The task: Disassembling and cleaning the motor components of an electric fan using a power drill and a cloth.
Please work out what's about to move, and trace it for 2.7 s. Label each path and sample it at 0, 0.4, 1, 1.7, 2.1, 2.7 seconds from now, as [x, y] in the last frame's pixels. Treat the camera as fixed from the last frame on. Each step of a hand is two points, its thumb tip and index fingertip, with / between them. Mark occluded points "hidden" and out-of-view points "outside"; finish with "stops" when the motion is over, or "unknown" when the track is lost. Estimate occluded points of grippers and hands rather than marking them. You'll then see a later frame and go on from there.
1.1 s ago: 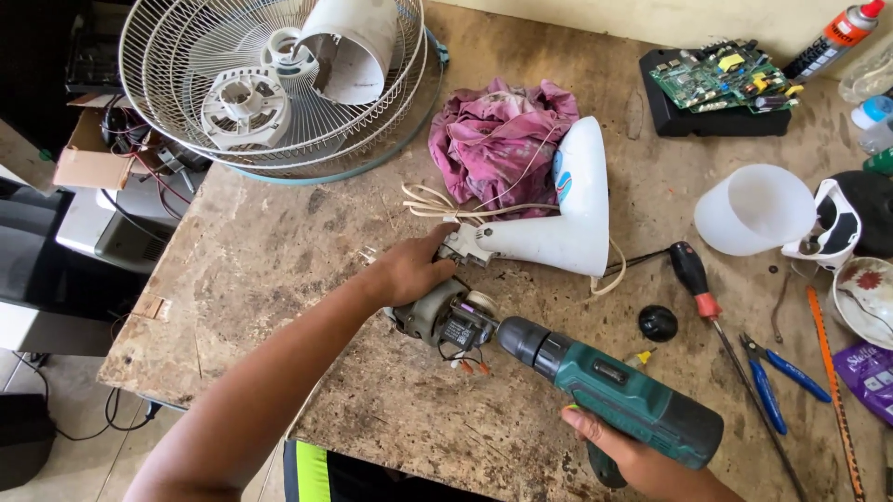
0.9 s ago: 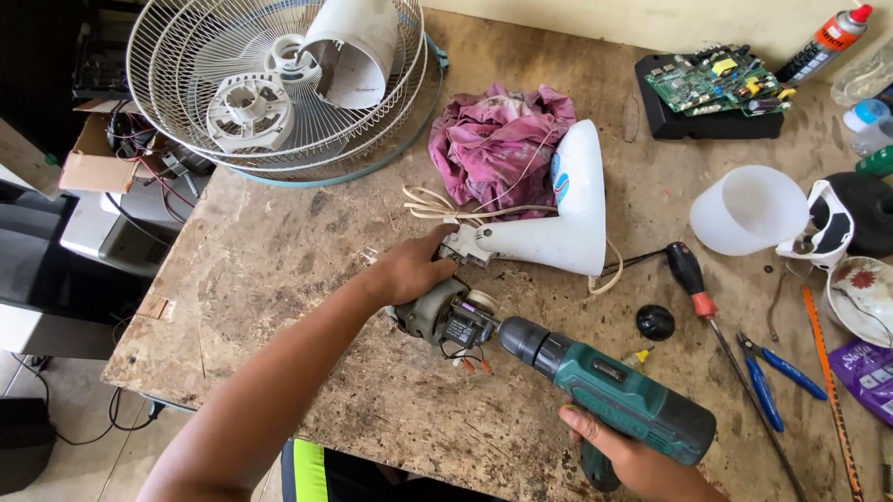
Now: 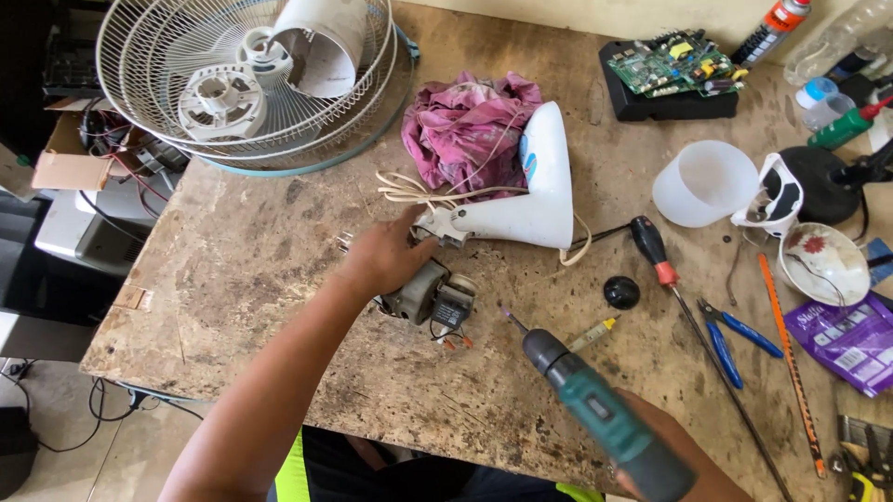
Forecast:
teal cordless power drill: [597, 407] [536, 432] stops
small dark screw: [501, 307] [499, 299] [501, 296] [690, 187] [690, 187] hidden
left hand: [440, 236]/[424, 206] [360, 303]/[338, 275] [375, 347]/[348, 322] [374, 345]/[351, 324] [376, 347]/[351, 322] [432, 338]/[412, 302]
right hand: [608, 425]/[593, 392] [572, 462]/[554, 388] [507, 300]/[515, 293] [724, 186]/[723, 181] [724, 173]/[721, 166] [443, 338]/[461, 293]

